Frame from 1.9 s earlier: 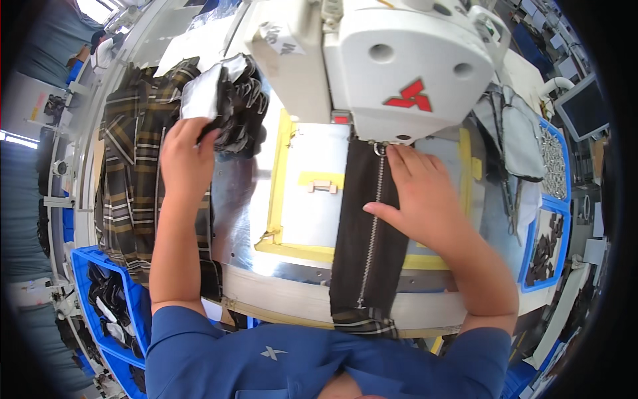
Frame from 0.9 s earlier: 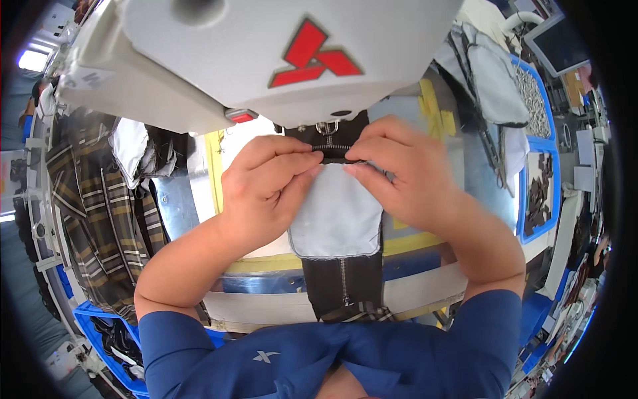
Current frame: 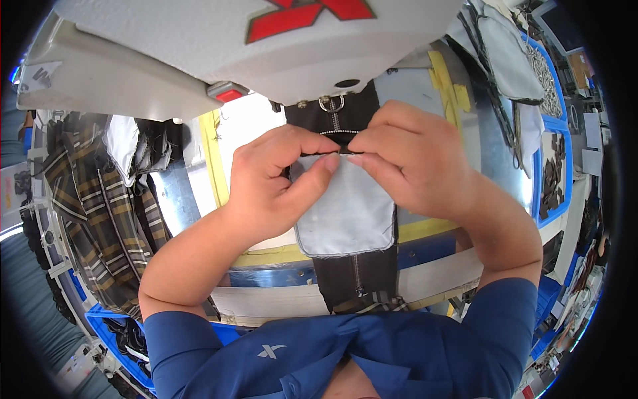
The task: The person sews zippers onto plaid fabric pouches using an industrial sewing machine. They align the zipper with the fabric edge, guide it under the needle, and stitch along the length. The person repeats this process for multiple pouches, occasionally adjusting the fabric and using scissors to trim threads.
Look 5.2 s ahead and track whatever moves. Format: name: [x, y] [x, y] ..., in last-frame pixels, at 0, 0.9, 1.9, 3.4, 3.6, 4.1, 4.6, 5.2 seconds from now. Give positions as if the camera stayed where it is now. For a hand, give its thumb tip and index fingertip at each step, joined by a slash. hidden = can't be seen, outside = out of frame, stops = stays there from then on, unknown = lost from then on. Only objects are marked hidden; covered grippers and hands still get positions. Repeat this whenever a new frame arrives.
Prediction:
small black zip pocket with gray lining: [345, 202] [346, 203] [344, 204] [329, 150] [334, 147] [343, 143] [345, 144] [351, 141]
left hand: [329, 162]/[326, 148] [327, 157]/[328, 146] [324, 156]/[324, 148] [278, 107]/[282, 87] [283, 103]/[283, 82] [290, 106]/[287, 87] [254, 107]/[277, 92] [277, 114]/[284, 89]
right hand: [360, 159]/[360, 150] [356, 152]/[357, 146] [358, 157]/[360, 148] [340, 90]/[349, 89] [342, 89]/[348, 87] [349, 82]/[361, 81] [351, 84]/[365, 85] [355, 87]/[369, 87]

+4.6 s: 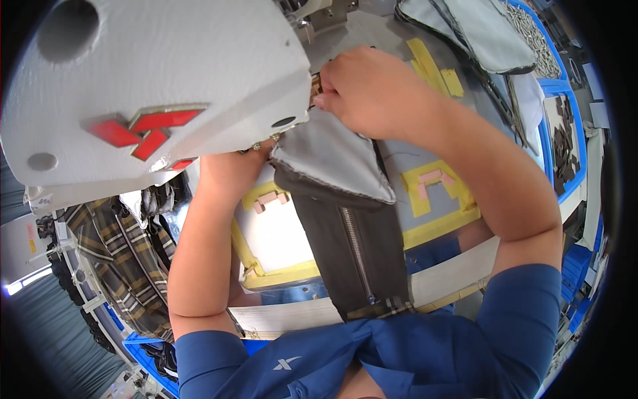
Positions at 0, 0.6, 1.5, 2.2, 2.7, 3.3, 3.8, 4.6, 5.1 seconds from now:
long black and plaid zippered fabric panel: [349, 229] [349, 229] [349, 229] [349, 229] [349, 229] [349, 229] [349, 229] [374, 253] [288, 306]
small black zip pocket with gray lining: [331, 160] [335, 156] [342, 164] [329, 149] [325, 145] [315, 150] [343, 152] [352, 154] [108, 292]
left hand: [242, 138]/[260, 119] [263, 141]/[264, 116] [356, 232]/[322, 187] [339, 229]/[315, 181] [335, 227]/[313, 177] [329, 244]/[309, 199] [350, 228]/[329, 188] [354, 221]/[354, 184] [61, 321]/[60, 308]
right hand: [324, 98]/[341, 94] [329, 100]/[345, 96] [337, 98]/[345, 96] [340, 106]/[336, 95] [342, 107]/[335, 93] [333, 107]/[327, 94] [347, 93]/[344, 83] [362, 106]/[363, 92] [389, 305]/[390, 286]

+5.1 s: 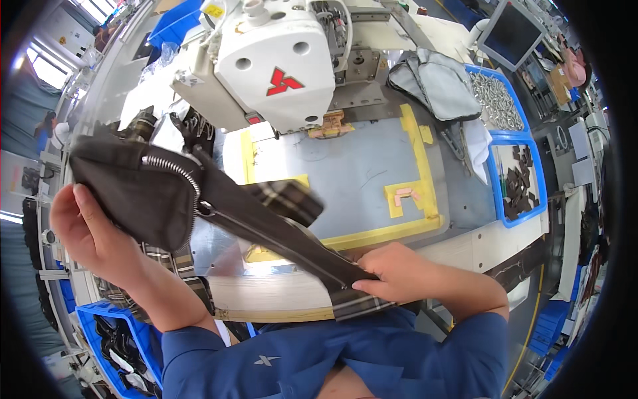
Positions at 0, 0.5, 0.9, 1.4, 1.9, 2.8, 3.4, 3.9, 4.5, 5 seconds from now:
long black and plaid zippered fabric panel: [284, 239] [356, 311] [401, 176] [308, 204] [332, 187] [360, 186] [358, 185] [362, 197] [347, 184] [322, 200]
small black zip pocket with gray lining: [137, 193] [225, 227] [326, 308] [321, 313] [327, 300] [340, 288] [351, 288] [351, 287] [352, 285] [341, 285]
left hand: [74, 189]/[77, 184] [359, 306]/[360, 280] [406, 94]/[423, 3] [319, 132]/[324, 112] [342, 193]/[348, 170] [337, 225]/[325, 209] [323, 242]/[347, 238] [322, 256]/[341, 244] [325, 236]/[328, 253] [315, 241]/[319, 251]
right hand: [356, 285]/[358, 273] [424, 300]/[405, 296] [373, 284]/[354, 263] [349, 264]/[337, 234] [364, 150]/[356, 123] [348, 218]/[343, 173] [348, 214]/[342, 176] [347, 230]/[347, 193] [340, 211]/[335, 157] [371, 205]/[360, 194]

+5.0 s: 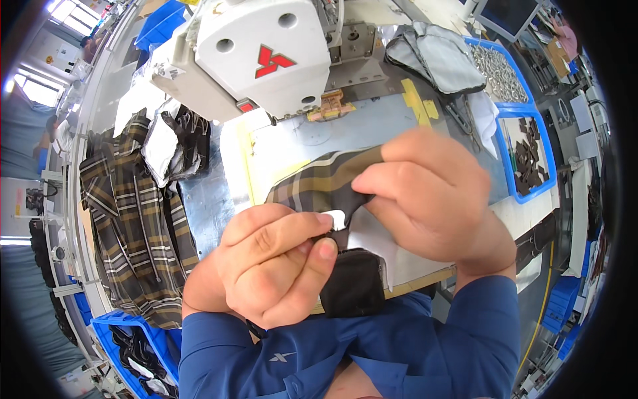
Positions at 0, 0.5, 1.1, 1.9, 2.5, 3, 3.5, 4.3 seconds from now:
long black and plaid zippered fabric panel: [324, 190] [321, 204] [337, 210] [344, 217] [337, 221] [345, 221] [349, 233] [337, 225]
small black zip pocket with gray lining: [353, 283] [362, 289] [346, 287] [326, 298] [315, 304] [320, 303] [330, 306] [330, 283]
left hand: [320, 236]/[326, 248] [335, 251]/[334, 268] [334, 258]/[330, 248] [316, 253]/[323, 240] [307, 273]/[318, 251] [312, 247]/[318, 236] [334, 259]/[317, 257] [353, 216]/[344, 195]
right hand: [379, 190]/[366, 180] [366, 220]/[356, 211] [356, 235]/[358, 222] [363, 266]/[359, 254] [364, 271]/[359, 258] [366, 270]/[361, 256] [370, 272]/[363, 254] [367, 195]/[363, 185]

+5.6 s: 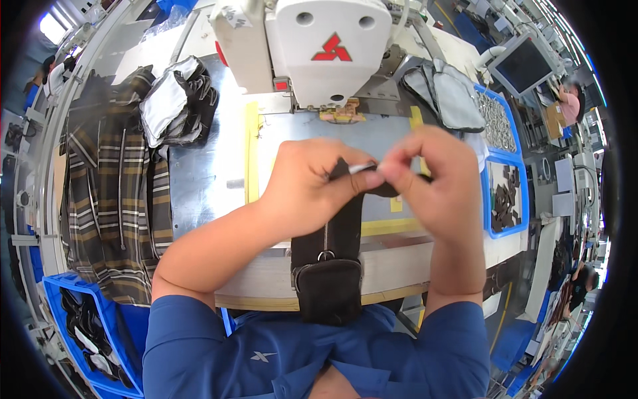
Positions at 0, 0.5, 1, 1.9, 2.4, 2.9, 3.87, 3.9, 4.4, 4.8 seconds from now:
long black and plaid zippered fabric panel: [337, 221] [344, 203] [345, 203] [347, 197] [348, 201] [342, 194] [349, 200] stops
small black zip pocket with gray lining: [329, 291] [341, 305] [346, 297] [354, 261] [353, 261] [355, 274] [350, 269] stops
left hand: [369, 179]/[367, 167] [344, 145]/[325, 124] [347, 193]/[340, 135] [345, 201]/[345, 140] [345, 202]/[346, 141] [334, 200]/[337, 139] [347, 203]/[349, 165] stops
right hand: [383, 172]/[393, 161] [357, 140]/[370, 150] [354, 140]/[371, 145] [346, 186]/[350, 146] [348, 186]/[351, 146] [481, 145]/[484, 146] [368, 133]/[364, 128] [361, 132]/[358, 127] [360, 147]/[353, 134] [357, 146]/[351, 133]

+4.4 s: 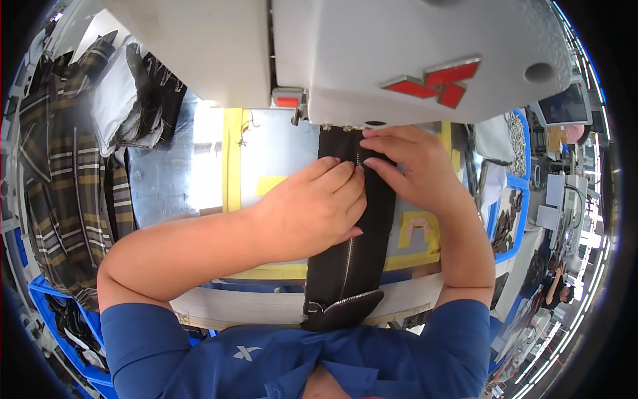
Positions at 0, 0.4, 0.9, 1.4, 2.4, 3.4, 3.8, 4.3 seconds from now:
long black and plaid zippered fabric panel: [354, 227] [353, 228] [354, 228] [351, 229] [331, 230] [332, 229] [329, 227] [336, 217]
left hand: [352, 229]/[356, 190] [351, 230]/[359, 191] [349, 217]/[352, 168] [345, 210]/[347, 164] [332, 209]/[326, 147] [335, 210]/[327, 149] [331, 212]/[323, 150] [322, 220]/[333, 146]
right hand: [375, 162]/[368, 145] [370, 161]/[366, 143] [370, 161]/[364, 143] [369, 170]/[367, 159] [355, 165]/[351, 150] [355, 163]/[349, 144] [348, 166]/[341, 145] [348, 170]/[343, 154]

